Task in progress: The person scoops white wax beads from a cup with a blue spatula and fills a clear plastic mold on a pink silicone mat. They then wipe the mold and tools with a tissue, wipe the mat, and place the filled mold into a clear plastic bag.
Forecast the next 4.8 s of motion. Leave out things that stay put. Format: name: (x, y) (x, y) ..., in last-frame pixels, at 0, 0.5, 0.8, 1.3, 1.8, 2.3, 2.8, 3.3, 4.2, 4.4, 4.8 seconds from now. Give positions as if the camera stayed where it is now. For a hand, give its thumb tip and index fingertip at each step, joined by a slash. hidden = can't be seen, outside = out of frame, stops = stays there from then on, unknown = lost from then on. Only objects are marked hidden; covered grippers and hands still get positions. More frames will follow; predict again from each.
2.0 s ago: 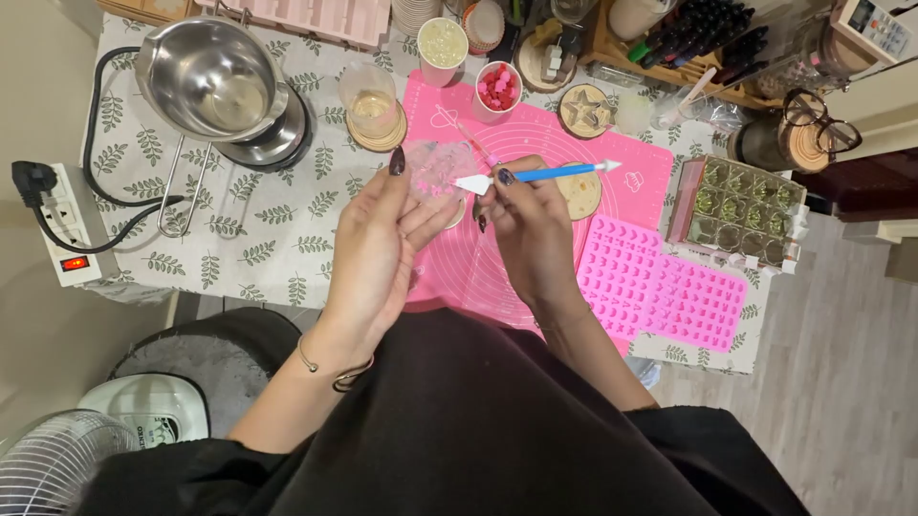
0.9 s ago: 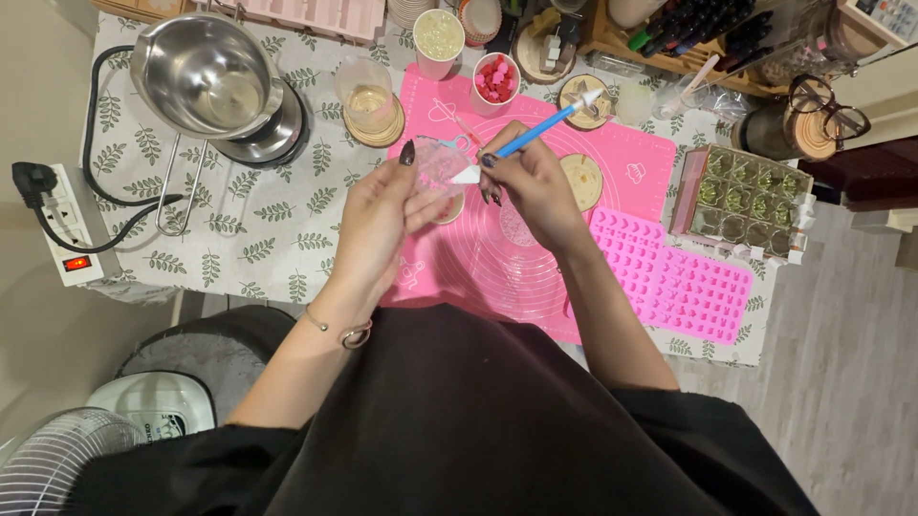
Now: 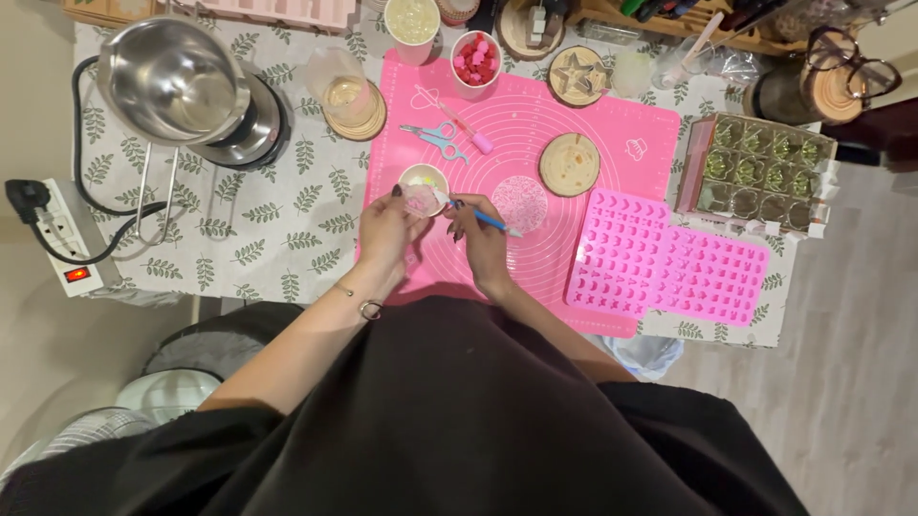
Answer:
clear round silicone mold: (419, 201) (422, 204) (419, 204) (417, 199) (414, 201) (417, 201) (418, 201) (415, 200) (418, 188) (426, 186) (416, 180)
blue spatula with white tips: (480, 216) (477, 210) (480, 211) (488, 233) (488, 216) (480, 214) (493, 207) (518, 207) (528, 202) (548, 189) (559, 223)
left hand: (398, 191)/(408, 195) (401, 192)/(414, 197) (399, 196)/(411, 200) (396, 195)/(412, 194) (394, 194)/(412, 193) (396, 195)/(413, 196) (397, 195)/(413, 195) (394, 196)/(412, 196) (386, 188)/(403, 184) (385, 188)/(411, 181) (369, 192)/(399, 167)
right hand: (462, 209)/(453, 199) (456, 202)/(446, 195) (461, 208)/(458, 201) (470, 231)/(464, 219) (469, 211)/(460, 206) (465, 209)/(453, 203) (479, 200)/(472, 195) (506, 201)/(499, 197) (505, 205)/(497, 190) (512, 185)/(506, 167) (493, 213)/(499, 196)

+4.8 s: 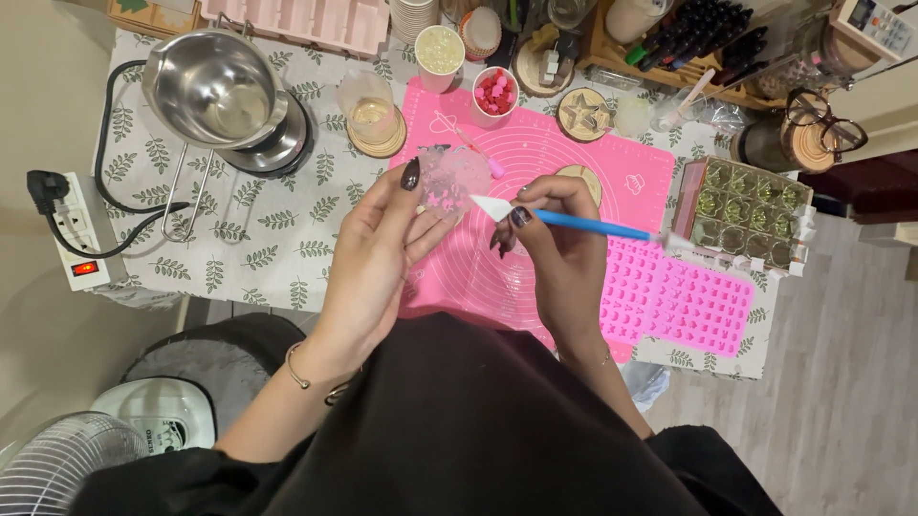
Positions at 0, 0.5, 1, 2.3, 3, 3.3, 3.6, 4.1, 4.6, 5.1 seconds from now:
clear round silicone mold: (452, 178) (463, 173) (479, 178) (466, 190) (469, 190) (458, 200) (440, 217) stops
blue spatula with white tips: (577, 224) (561, 238) (587, 226) (567, 240) (581, 250) (581, 236) (524, 236) (500, 232) (502, 227) (501, 224)
left hand: (410, 184)/(437, 166) (417, 182)/(442, 162) (447, 207)/(457, 170) (474, 247)/(454, 129) (480, 223)/(457, 147) (467, 227)/(450, 168) (451, 227)/(441, 202) (449, 235)/(442, 222) (444, 234)/(434, 220) (445, 234)/(435, 228)
right hand: (518, 212)/(524, 197) (528, 191)/(506, 177) (529, 179)/(504, 180) (511, 219)/(483, 192) (537, 196)/(501, 192) (551, 189)/(525, 162) (496, 226)/(494, 221) (475, 224)/(473, 226) stops

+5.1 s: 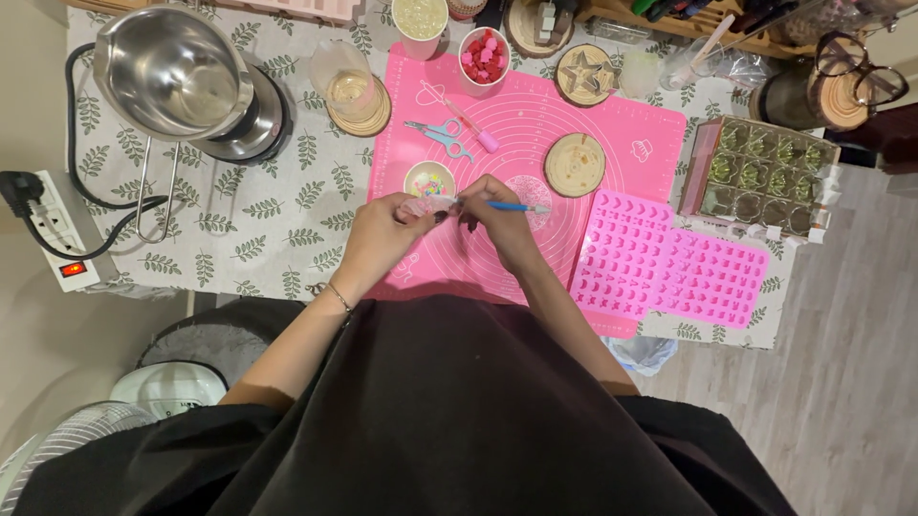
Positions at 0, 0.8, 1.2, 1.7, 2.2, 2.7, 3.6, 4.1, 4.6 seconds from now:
blue spatula with white tips: (493, 205) (488, 208) (493, 204) (528, 209) (546, 293) (542, 261) (516, 289) (514, 278) (532, 279)
left hand: (432, 220)/(422, 213) (430, 222)/(422, 206) (430, 227)/(420, 201) (430, 220)/(412, 181) (438, 235)/(404, 179) (437, 243)/(409, 186) (434, 230)/(409, 186) stops
right hand: (468, 199)/(466, 201) (462, 205)/(461, 203) (468, 198)/(466, 198) (494, 196)/(490, 183) (500, 259)/(500, 244) (493, 237)/(496, 229) (469, 251)/(472, 238) (467, 245)/(471, 232) (476, 254)/(475, 241)

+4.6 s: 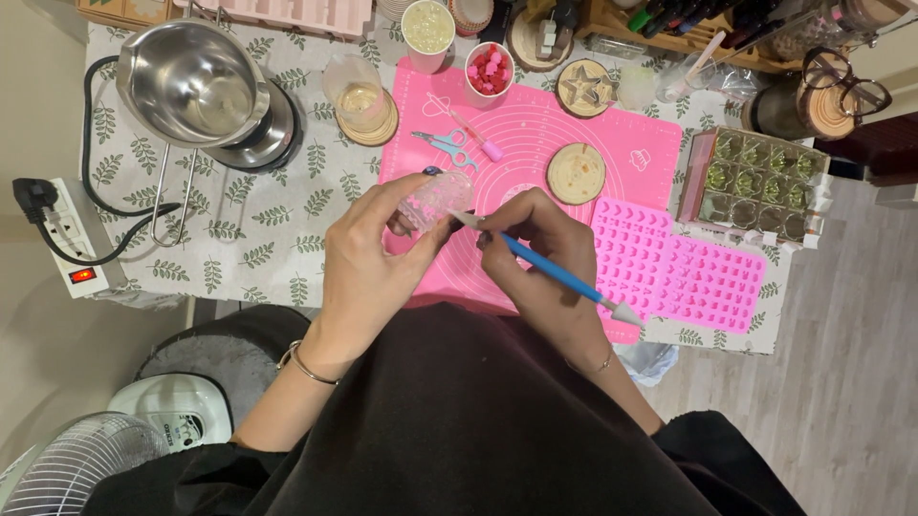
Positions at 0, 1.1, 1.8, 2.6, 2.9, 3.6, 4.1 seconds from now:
blue spatula with white tips: (542, 264) (529, 265) (531, 259) (507, 283) (501, 281) (520, 241) (497, 209)
left hand: (445, 220)/(427, 178) (443, 223)/(426, 181) (443, 218)/(427, 185) (440, 218)/(421, 181) (439, 214)/(422, 176) (442, 217)/(424, 186) (441, 221)/(428, 219)
right hand: (489, 240)/(488, 228) (484, 245)/(480, 232) (487, 234)/(488, 226) (469, 245)/(477, 232) (469, 241)/(474, 229) (486, 209)/(485, 218) (473, 208)/(472, 211)

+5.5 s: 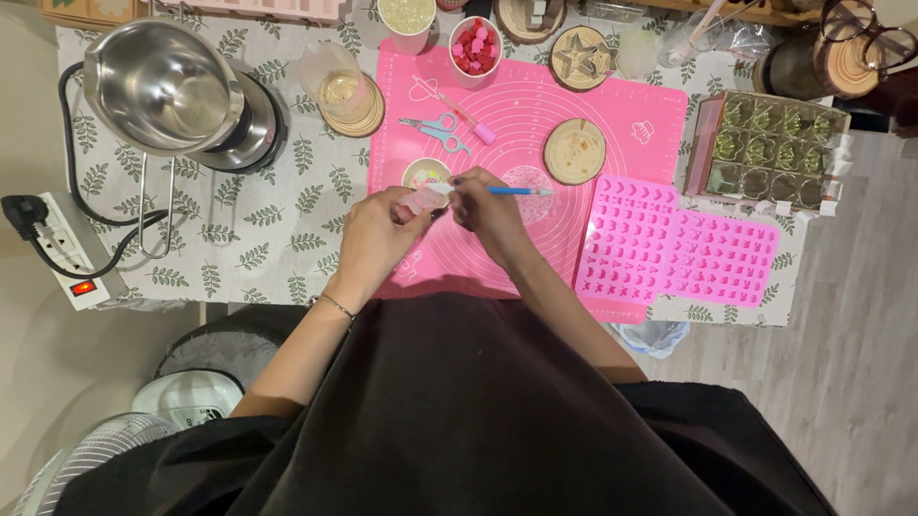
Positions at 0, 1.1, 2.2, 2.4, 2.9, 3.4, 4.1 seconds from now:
clear round silicone mold: (423, 199) (423, 199) (427, 194) (421, 199) (410, 186) (401, 189) (402, 188)
blue spatula with white tips: (491, 191) (488, 194) (486, 183) (475, 178) (479, 201) (485, 197) (490, 196)
left hand: (428, 213)/(415, 202) (429, 214)/(414, 204) (416, 199)/(405, 162) (397, 192)/(414, 201) (386, 187)/(402, 178) (378, 186)/(396, 179) (383, 190)/(395, 175)
right hand: (462, 183)/(456, 185) (461, 184)/(457, 184) (453, 185)/(451, 168) (447, 163)/(429, 155) (460, 192)/(448, 188) (466, 184)/(457, 183) (471, 182)/(462, 181)

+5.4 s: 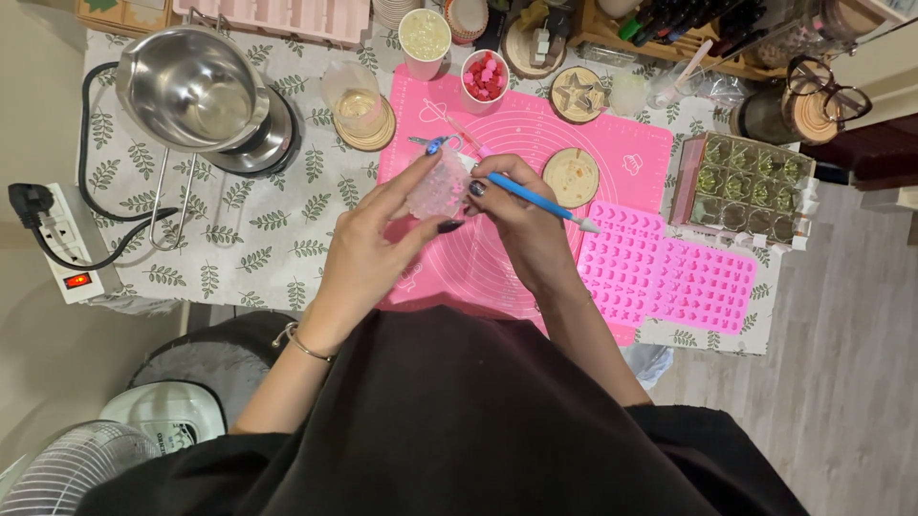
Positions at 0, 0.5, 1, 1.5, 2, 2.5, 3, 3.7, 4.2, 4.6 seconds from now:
clear round silicone mold: (442, 188) (452, 189) (452, 195) (442, 190) (435, 177) (434, 215) (426, 209) (420, 201) (425, 210) (425, 210)
blue spatula with white tips: (526, 195) (546, 198) (549, 199) (544, 207) (542, 192) (534, 198) (526, 204) (542, 238) (501, 226) (495, 228)
left hand: (445, 225)/(431, 153) (460, 244)/(437, 143) (459, 244)/(448, 154) (455, 225)/(441, 148) (456, 228)/(454, 161) (461, 245)/(443, 177) (455, 234)/(431, 179) (440, 219)/(426, 186) (443, 220)/(445, 212) (442, 218)/(442, 214)
right hand: (479, 189)/(479, 174) (495, 193)/(497, 173) (498, 195)/(507, 180) (484, 191)/(491, 179) (485, 180)/(493, 163) (472, 196)/(477, 178) (471, 194)/(471, 185) (501, 198)/(477, 183) (474, 219)/(472, 211) (465, 222)/(462, 214)

